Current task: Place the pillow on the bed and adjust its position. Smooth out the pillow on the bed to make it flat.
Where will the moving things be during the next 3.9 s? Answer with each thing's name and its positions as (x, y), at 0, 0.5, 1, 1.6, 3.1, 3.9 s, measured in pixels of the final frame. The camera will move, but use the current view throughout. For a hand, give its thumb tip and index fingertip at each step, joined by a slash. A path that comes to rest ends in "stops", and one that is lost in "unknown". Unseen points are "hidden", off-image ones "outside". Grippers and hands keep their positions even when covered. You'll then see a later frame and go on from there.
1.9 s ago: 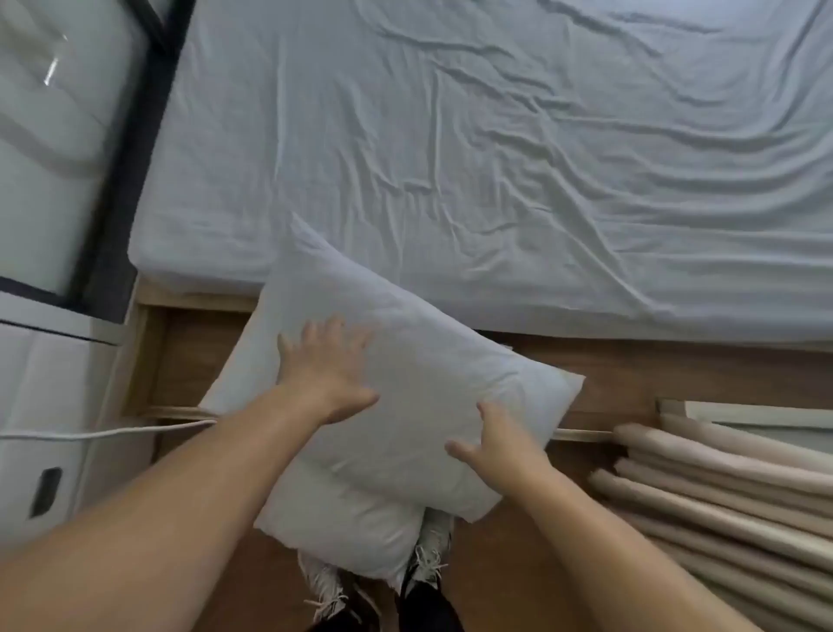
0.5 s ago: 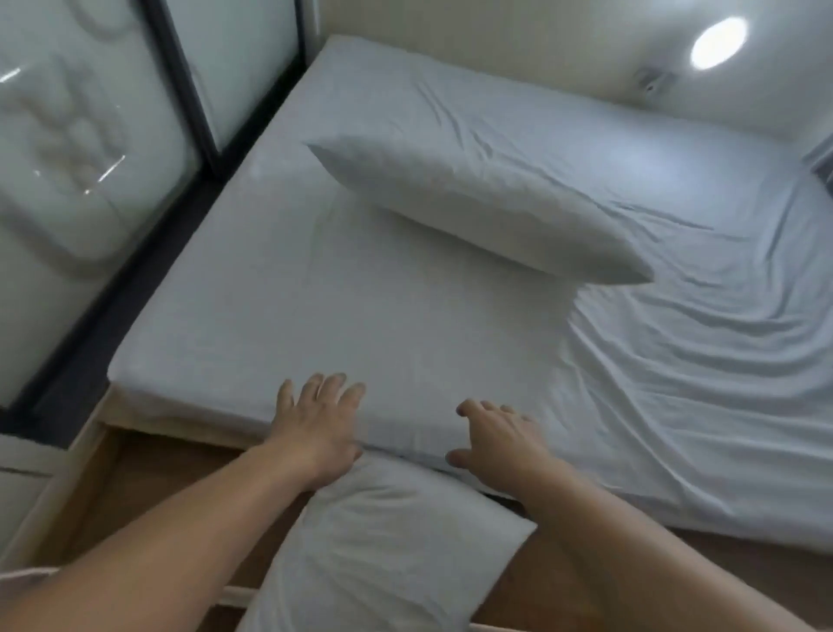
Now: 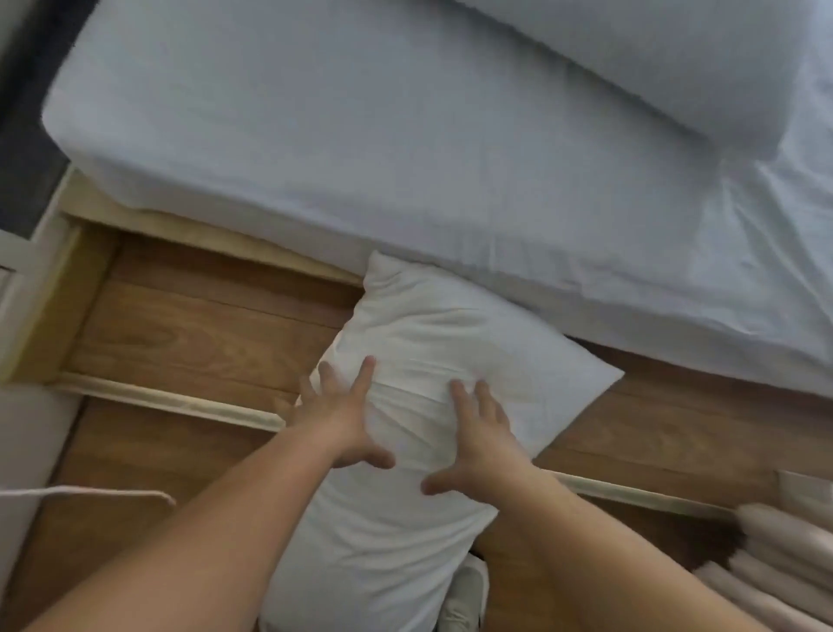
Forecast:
white pillow with gold lettering: (410, 450) (395, 453) hidden outside outside outside
left hand: (396, 457)/(368, 350) (381, 428)/(369, 400) unknown
right hand: (419, 483)/(462, 373) (419, 444)/(423, 437) unknown

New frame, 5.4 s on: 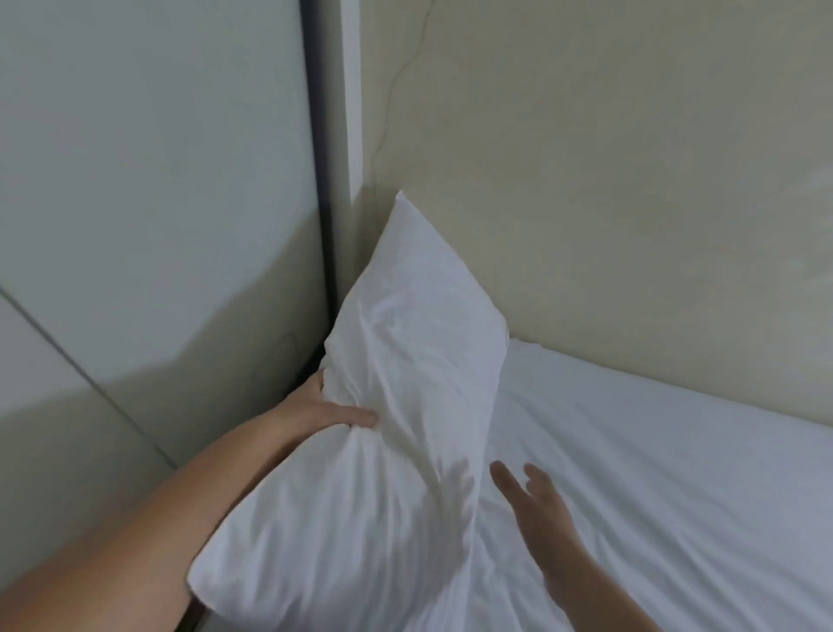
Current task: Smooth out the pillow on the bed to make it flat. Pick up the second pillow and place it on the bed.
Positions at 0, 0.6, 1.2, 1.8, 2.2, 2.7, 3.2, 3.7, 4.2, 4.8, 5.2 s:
white pillow with gold lettering: (391, 443) (439, 462) (426, 457) (427, 440) (425, 470) (400, 511) (412, 527) stops
left hand: (380, 418)/(359, 374) (361, 429)/(384, 416) (373, 429)/(358, 420) (444, 400)/(431, 372) (404, 471)/(393, 428) (368, 604)/(371, 541) outside outside outside unknown
right hand: (493, 465)/(521, 464) (503, 467)/(520, 455) (477, 489)/(500, 496) (442, 403)/(447, 377) (424, 486)/(437, 442) (417, 615)/(448, 565) outside outside outside unknown

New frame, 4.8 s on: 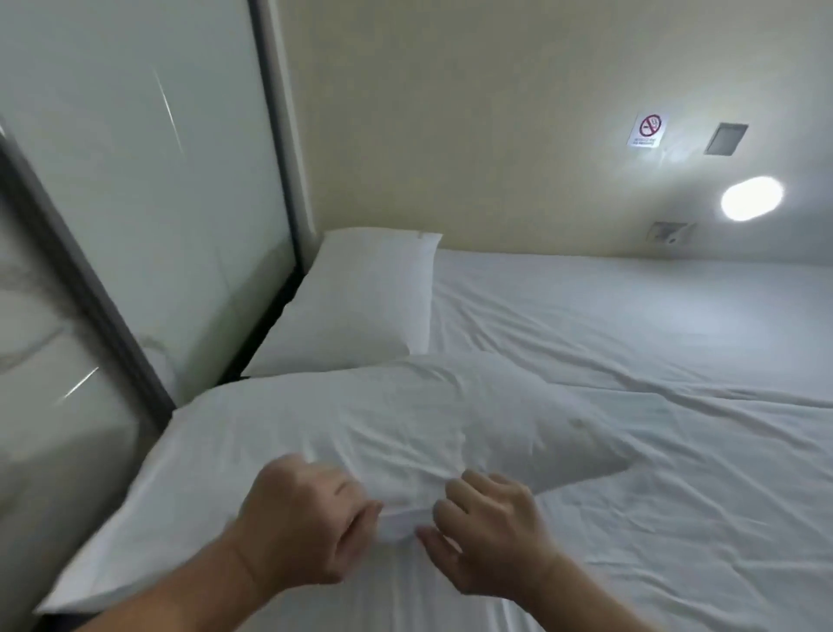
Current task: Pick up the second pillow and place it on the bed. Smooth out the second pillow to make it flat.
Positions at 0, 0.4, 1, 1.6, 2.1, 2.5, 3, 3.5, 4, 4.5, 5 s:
white pillow with gold lettering: (351, 456) (376, 501) (370, 499) (281, 553) (273, 559) (265, 570) (280, 539) (266, 595) (274, 475) (317, 443) (286, 532)
left hand: (374, 492)/(341, 511) (357, 464)/(326, 400) (394, 454)/(376, 434) (221, 533)/(182, 525) (198, 514)/(182, 499) (223, 466)/(200, 436) (279, 508)/(276, 458) outside/(191, 609) (253, 466)/(249, 419) (257, 418)/(221, 406) (217, 469)/(180, 459)
right hand: (422, 512)/(457, 525) (451, 501)/(496, 512) (436, 499)/(468, 518) (348, 532)/(414, 534) (355, 539)/(393, 547) (337, 482)/(384, 441) (308, 515)/(330, 467) outside/(431, 590) (293, 449)/(324, 408) (429, 412)/(440, 410) (369, 478)/(410, 473)

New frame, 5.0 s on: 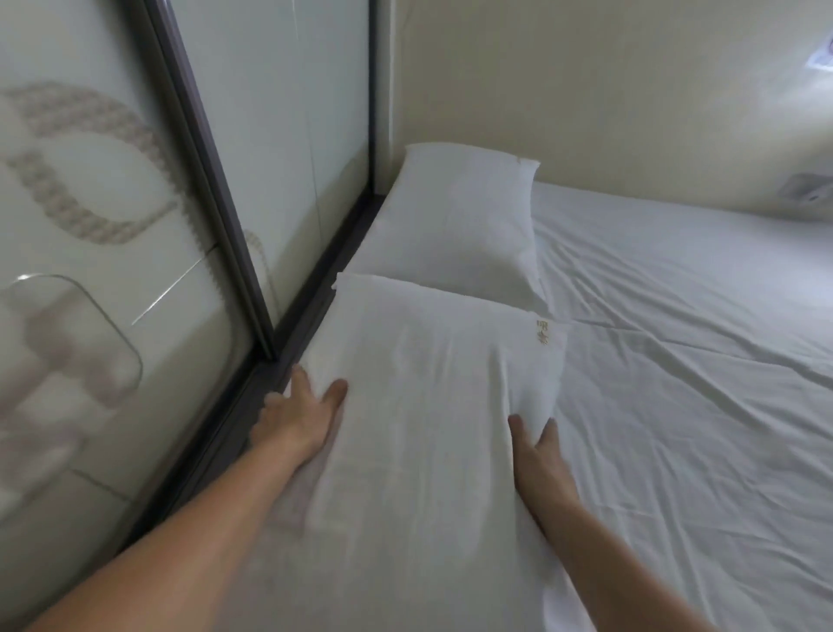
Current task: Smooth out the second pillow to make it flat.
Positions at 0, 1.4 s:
white pillow with gold lettering: (416, 456) (413, 526)
left hand: (340, 381)/(294, 365) (375, 504)/(356, 450)
right hand: (515, 414)/(544, 414) (511, 499)/(540, 458)

